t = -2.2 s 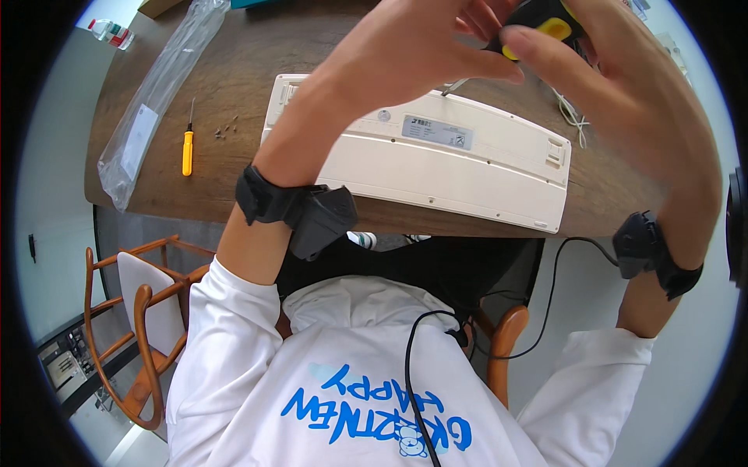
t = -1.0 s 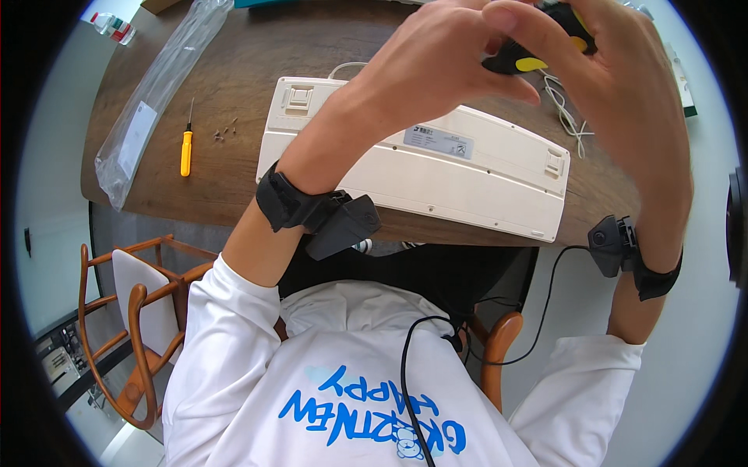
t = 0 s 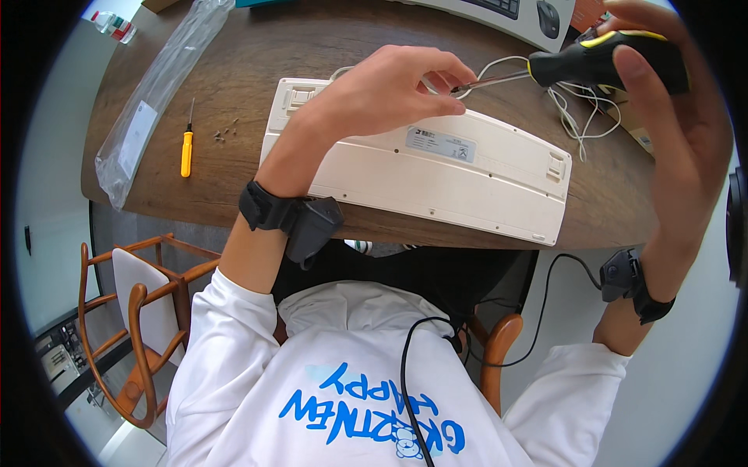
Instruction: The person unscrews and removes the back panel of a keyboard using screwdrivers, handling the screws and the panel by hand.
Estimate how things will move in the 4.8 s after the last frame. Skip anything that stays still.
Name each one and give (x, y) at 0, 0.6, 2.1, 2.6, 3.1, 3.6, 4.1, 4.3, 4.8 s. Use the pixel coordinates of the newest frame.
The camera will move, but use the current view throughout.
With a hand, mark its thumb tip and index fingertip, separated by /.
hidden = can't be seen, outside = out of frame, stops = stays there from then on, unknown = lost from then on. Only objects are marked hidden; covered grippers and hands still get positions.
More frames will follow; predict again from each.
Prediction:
black and yellow screwdriver: (584, 65) (587, 122) (599, 124) (574, 101) (586, 100) (596, 100) (596, 106) (587, 93) (592, 102)
small metal screw: (453, 90) (223, 133) hidden hidden hidden hidden hidden hidden hidden
left hand: (456, 105)/(469, 78) (227, 120)/(224, 116) (430, 133)/(438, 106) (435, 128)/(436, 105) (483, 123)/(502, 82) (578, 108)/(584, 86) (577, 122)/(589, 91) (567, 121)/(581, 86) (581, 114)/(592, 99)
right hand: (612, 73)/(625, 47) (646, 120)/(645, 82) (629, 114)/(631, 97) (580, 88)/(603, 72) (583, 35)/(609, 59) (601, 71)/(615, 92) (605, 96)/(611, 100) (606, 98)/(610, 97) (611, 96)/(608, 86)

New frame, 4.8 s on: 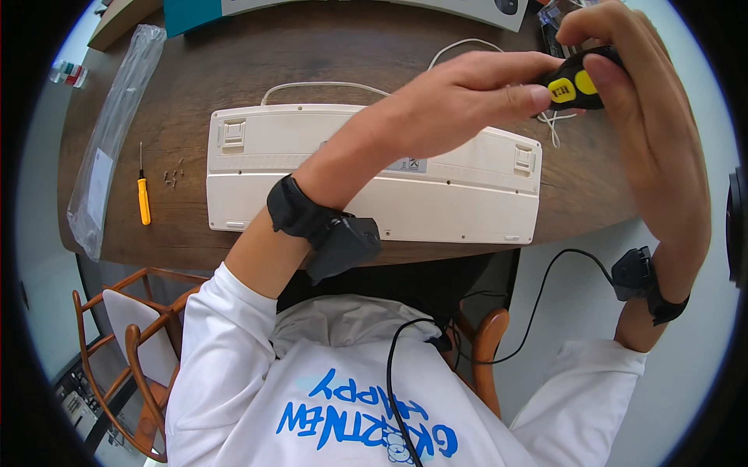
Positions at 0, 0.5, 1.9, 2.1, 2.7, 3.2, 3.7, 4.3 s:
black and yellow screwdriver: (566, 89) (563, 91) (580, 93) (580, 113) (583, 112) (581, 100) (579, 91) (580, 93)
left hand: (554, 106)/(565, 83) (554, 125)/(556, 82) (542, 118)/(554, 91) (552, 136)/(557, 98) (551, 142)/(551, 107) (551, 132)/(551, 101) (552, 130)/(553, 99) (551, 111)/(555, 94)
right hand: (591, 82)/(586, 68) (599, 76)/(581, 52) (617, 87)/(594, 43) (615, 103)/(595, 59) (632, 73)/(604, 35) (626, 115)/(604, 55) (627, 120)/(606, 56) (612, 109)/(602, 53)

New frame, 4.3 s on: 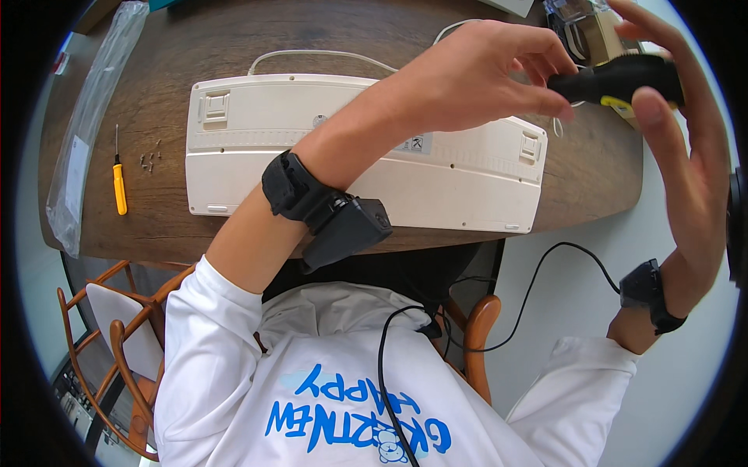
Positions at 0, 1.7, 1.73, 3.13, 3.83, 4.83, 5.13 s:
black and yellow screwdriver: (596, 84) (633, 157) (635, 158) (585, 92) (590, 90) (619, 128) (632, 163)
left hand: (564, 98)/(566, 81) (474, 102)/(471, 100) (472, 102)/(468, 100) (450, 125)/(461, 100) (538, 116)/(566, 89) (470, 111)/(476, 105) (470, 118)/(471, 113)
right hand: (634, 105)/(620, 48) (690, 158)/(681, 149) (691, 158)/(681, 150) (627, 107)/(626, 95) (616, 128)/(616, 109) (666, 146)/(664, 123) (680, 179)/(681, 155)

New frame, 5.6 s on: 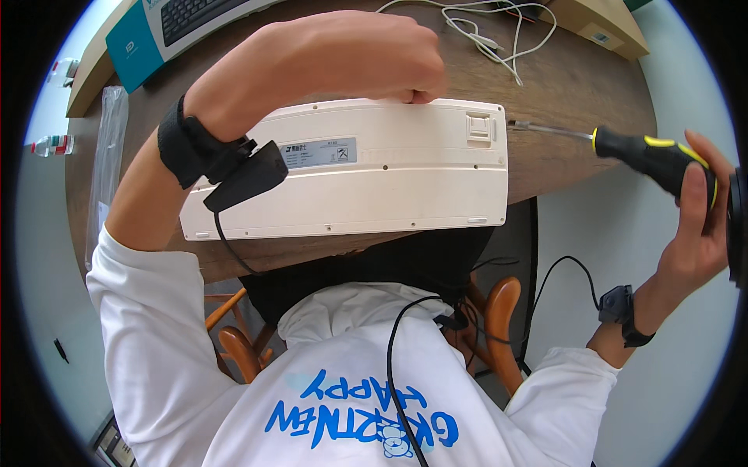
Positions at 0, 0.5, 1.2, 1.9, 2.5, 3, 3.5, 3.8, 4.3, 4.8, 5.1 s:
black and yellow screwdriver: (631, 151) (579, 174) (573, 162) (578, 155) (581, 158) (575, 155) (588, 148) (597, 136) (610, 148) (620, 127) (615, 117)
small metal screw: hidden hidden (409, 101) hidden hidden (375, 77) (132, 201) (158, 205) hidden hidden hidden
left hand: (401, 95)/(401, 88) (394, 95)/(395, 87) (401, 100)/(412, 92) (405, 97)/(399, 93) (397, 98)/(400, 95) (349, 78)/(356, 68) (128, 202)/(126, 197) (153, 205)/(150, 202) (156, 191)/(155, 187) (280, 193)/(286, 172) (468, 232)/(505, 172)
right hand: (686, 162)/(688, 131) (619, 185)/(640, 144) (615, 169)/(627, 132) (629, 156)/(634, 126) (639, 158)/(637, 129) (630, 156)/(633, 129) (643, 153)/(643, 121) (650, 129)/(645, 104) (668, 145)/(662, 122) (691, 124)/(682, 129) (668, 98)/(666, 108)

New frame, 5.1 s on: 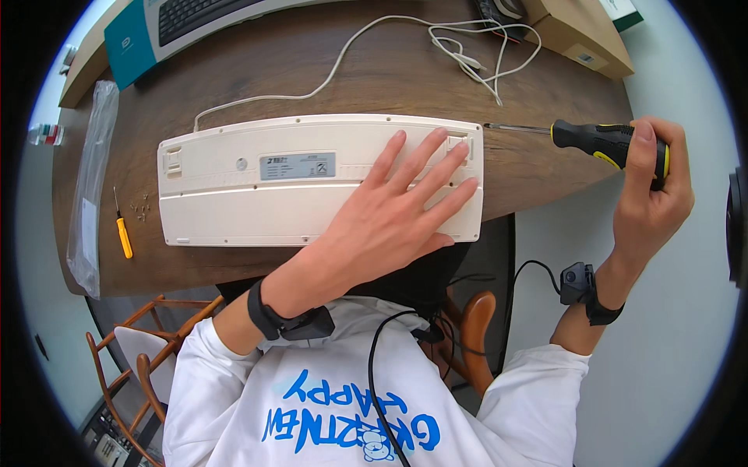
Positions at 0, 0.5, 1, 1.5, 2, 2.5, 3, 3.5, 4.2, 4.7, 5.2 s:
black and yellow screwdriver: (584, 138) (577, 141) (560, 95) (562, 109) (565, 105) (563, 109) (570, 115) (576, 118) (578, 116) (562, 103) (558, 110)
right hand: (639, 120)/(636, 129) (633, 120)/(631, 128) (597, 93)/(602, 90) (603, 112)/(608, 89) (607, 112)/(607, 70) (605, 116)/(598, 51) (612, 81)/(602, 68) (633, 78)/(590, 51) (620, 94)/(618, 69) (612, 99)/(591, 38) (626, 103)/(586, 55)

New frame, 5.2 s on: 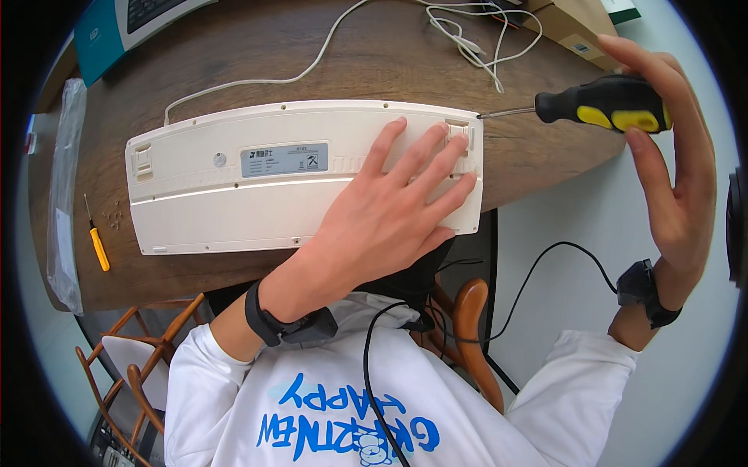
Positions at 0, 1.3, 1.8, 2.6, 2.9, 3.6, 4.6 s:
black and yellow screwdriver: (579, 105) (586, 110) (581, 121) (586, 106) (586, 112) (588, 115) (525, 224)
left hand: (444, 231)/(472, 182) (435, 238)/(466, 182) (442, 210)/(472, 155) (455, 207)/(477, 157) unknown
right hand: (648, 108)/(615, 54) (645, 126)/(640, 86) (634, 107)/(637, 65) (649, 89)/(628, 63) (642, 116)/(639, 62) (647, 164)/(630, 97) (543, 169)/(533, 155)

